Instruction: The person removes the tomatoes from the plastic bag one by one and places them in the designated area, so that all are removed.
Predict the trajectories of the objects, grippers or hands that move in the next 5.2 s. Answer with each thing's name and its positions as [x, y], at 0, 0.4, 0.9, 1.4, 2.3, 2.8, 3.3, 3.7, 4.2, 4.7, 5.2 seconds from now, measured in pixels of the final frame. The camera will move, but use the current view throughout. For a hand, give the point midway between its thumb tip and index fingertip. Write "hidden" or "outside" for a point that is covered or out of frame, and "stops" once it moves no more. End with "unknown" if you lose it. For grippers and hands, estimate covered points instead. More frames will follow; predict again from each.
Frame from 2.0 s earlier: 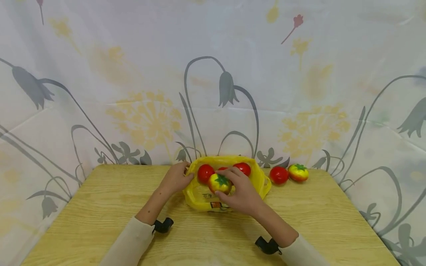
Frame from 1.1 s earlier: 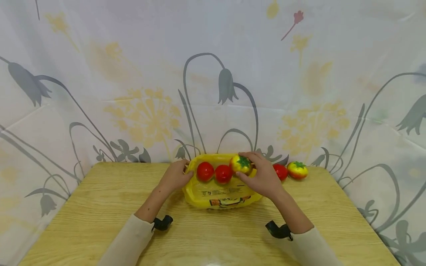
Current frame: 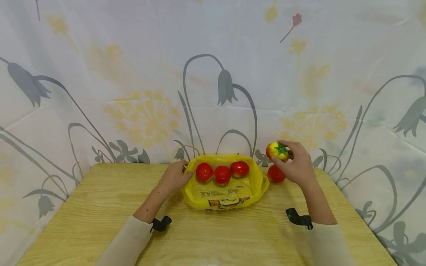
yellow-red tomato with green stem: [278, 152] [290, 152] [299, 153] [307, 156] [316, 164] [318, 169] [317, 172] stops
right hand: [276, 150] [288, 150] [297, 150] [306, 153] [317, 160] [321, 166] [319, 169] [319, 168] [318, 165] [311, 154] [297, 149]

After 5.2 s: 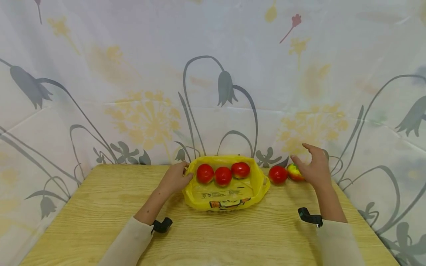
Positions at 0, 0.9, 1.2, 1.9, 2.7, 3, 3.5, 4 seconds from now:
right hand: [298, 150] [267, 152] [259, 155] [239, 167] [237, 171] [238, 172] [239, 174] [238, 175]

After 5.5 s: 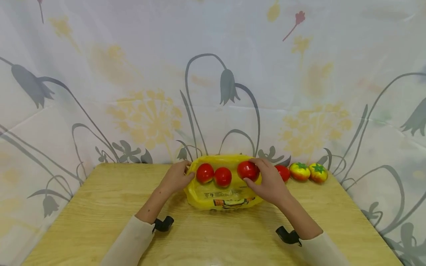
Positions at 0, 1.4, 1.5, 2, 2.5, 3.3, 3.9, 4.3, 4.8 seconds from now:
red tomato: [248, 171] [274, 173] [276, 174] [285, 177] [287, 184] [286, 188] stops
right hand: [248, 170] [274, 172] [276, 173] [284, 177] [287, 182] [286, 187] stops

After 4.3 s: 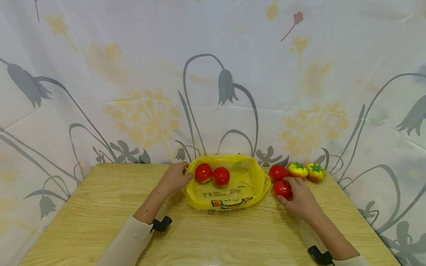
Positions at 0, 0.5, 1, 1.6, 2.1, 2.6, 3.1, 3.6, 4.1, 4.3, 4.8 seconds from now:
right hand: [282, 189] [282, 186] [279, 183] [266, 179] [254, 179] [244, 178] [233, 174] [227, 175] [223, 173] [221, 172] [219, 171]

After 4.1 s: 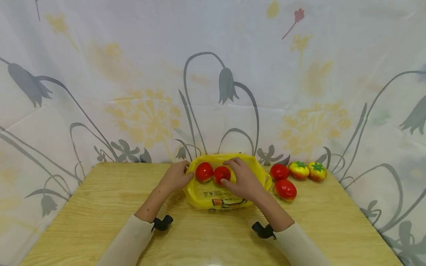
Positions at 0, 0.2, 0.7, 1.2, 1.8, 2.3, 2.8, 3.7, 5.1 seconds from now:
red tomato: [222, 175] [222, 175] [222, 175] [221, 175] [222, 176] [224, 175] [225, 173] [228, 173] [245, 179]
right hand: [224, 172] [222, 172] [220, 171] [219, 174] [220, 176] [222, 174] [224, 172] [226, 174] [243, 178]

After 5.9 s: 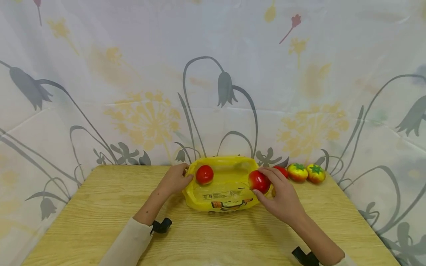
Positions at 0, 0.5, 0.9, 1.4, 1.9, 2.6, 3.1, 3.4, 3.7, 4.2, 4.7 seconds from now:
red tomato: [259, 182] [267, 182] [275, 181] [282, 179] [290, 180] [298, 180] [305, 181] [306, 183] [307, 186] stops
right hand: [257, 180] [266, 180] [274, 179] [281, 178] [286, 179] [296, 179] [302, 179] [303, 180] [304, 184] [303, 186] [302, 187]

